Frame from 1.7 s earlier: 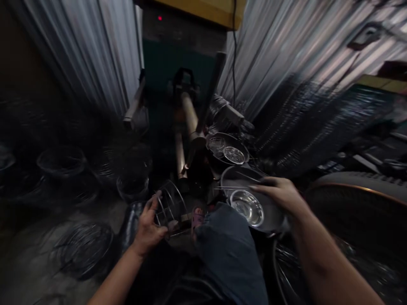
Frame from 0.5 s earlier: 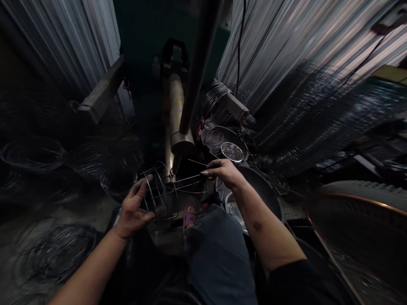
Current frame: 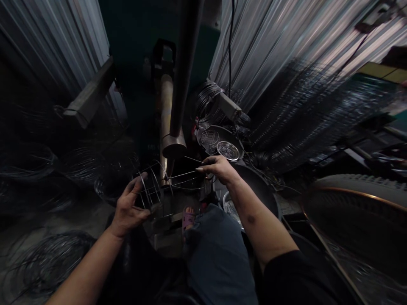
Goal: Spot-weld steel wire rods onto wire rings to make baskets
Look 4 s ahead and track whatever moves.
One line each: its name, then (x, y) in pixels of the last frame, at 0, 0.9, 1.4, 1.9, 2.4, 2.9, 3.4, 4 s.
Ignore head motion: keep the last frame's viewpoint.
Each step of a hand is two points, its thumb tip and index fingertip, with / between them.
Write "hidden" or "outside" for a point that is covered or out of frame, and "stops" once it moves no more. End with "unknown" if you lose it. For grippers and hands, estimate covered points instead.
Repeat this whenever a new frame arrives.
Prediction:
steel wire basket frame: (158, 191) (160, 188) (159, 190) (160, 190) (156, 189) (157, 185) (160, 181) (160, 179)
thin steel wire rod: (197, 161) (197, 158) (198, 159) (202, 170) hidden hidden hidden hidden
left hand: (157, 202)/(146, 174) (160, 200)/(148, 171) (159, 200)/(148, 172) (158, 202)/(145, 173) (157, 198)/(143, 170) (157, 195)/(143, 167) (158, 191)/(144, 165) (160, 192)/(147, 168)
right hand: (196, 170)/(201, 168) (197, 167)/(203, 166) (197, 167)/(202, 166) (209, 169)/(210, 170) (189, 178)/(192, 178) (187, 175)/(190, 175) (186, 170)/(189, 169) (185, 169)/(189, 169)

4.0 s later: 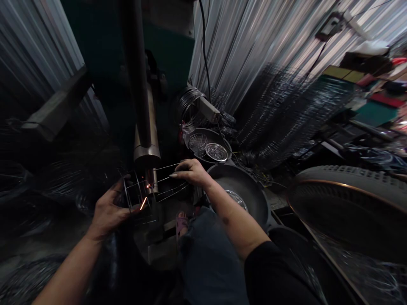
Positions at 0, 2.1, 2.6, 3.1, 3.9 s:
steel wire basket frame: (144, 189) (149, 282) (133, 252) (139, 240) (146, 214)
left hand: (144, 203)/(130, 178) outside/(139, 283) (131, 267)/(112, 238) (140, 258)/(116, 230) (150, 231)/(126, 209)

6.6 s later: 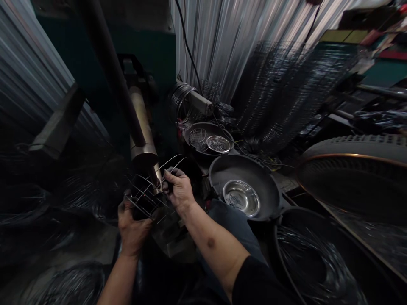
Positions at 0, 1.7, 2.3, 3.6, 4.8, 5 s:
steel wire basket frame: (149, 193) (151, 195) (149, 204) (179, 249) (183, 304) (183, 291)
left hand: (157, 207)/(136, 192) (162, 207)/(138, 193) (163, 220)/(127, 203) (149, 256)/(134, 224) (150, 222)/(152, 209) (152, 213)/(155, 206)
right hand: (163, 170)/(168, 173) (159, 164)/(167, 168) (161, 171)/(166, 178) (142, 277)/(139, 272) (169, 203)/(166, 200) (169, 200)/(166, 199)

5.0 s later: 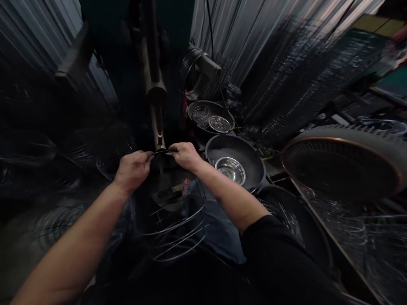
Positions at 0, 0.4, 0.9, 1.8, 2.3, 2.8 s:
steel wire basket frame: (172, 213) (170, 206) (173, 202) (173, 199) (167, 195) (170, 199)
left hand: (154, 157)/(156, 155) (151, 147)/(154, 145) (152, 142)/(157, 142) (150, 142)/(155, 143) (145, 143)/(147, 140) (147, 142)/(148, 141)
right hand: (168, 152)/(166, 152) (167, 144)/(164, 145) (171, 140)/(165, 139) stops

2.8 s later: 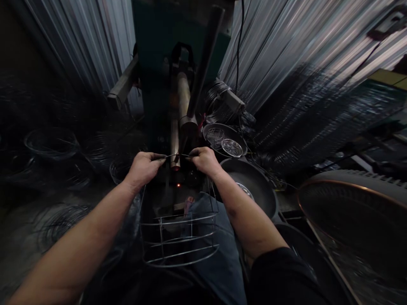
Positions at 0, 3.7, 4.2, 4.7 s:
steel wire basket frame: (180, 220) hidden hidden (170, 195)
right hand: (187, 158)/(186, 158) (245, 238)/(240, 234) (233, 220)/(229, 207) (217, 209)/(218, 214)

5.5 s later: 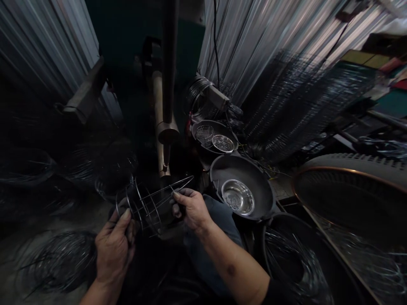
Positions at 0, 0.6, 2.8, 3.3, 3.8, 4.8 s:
steel wire basket frame: (148, 205) (144, 190) hidden (160, 226) (132, 225) (154, 211)
left hand: (133, 208)/(130, 208) (130, 187)/(128, 189) unknown
right hand: (173, 192)/(175, 195) (166, 172)/(170, 176) (231, 195)/(233, 196) (241, 218)/(241, 213) (231, 218)/(229, 213) (177, 196)/(178, 197)

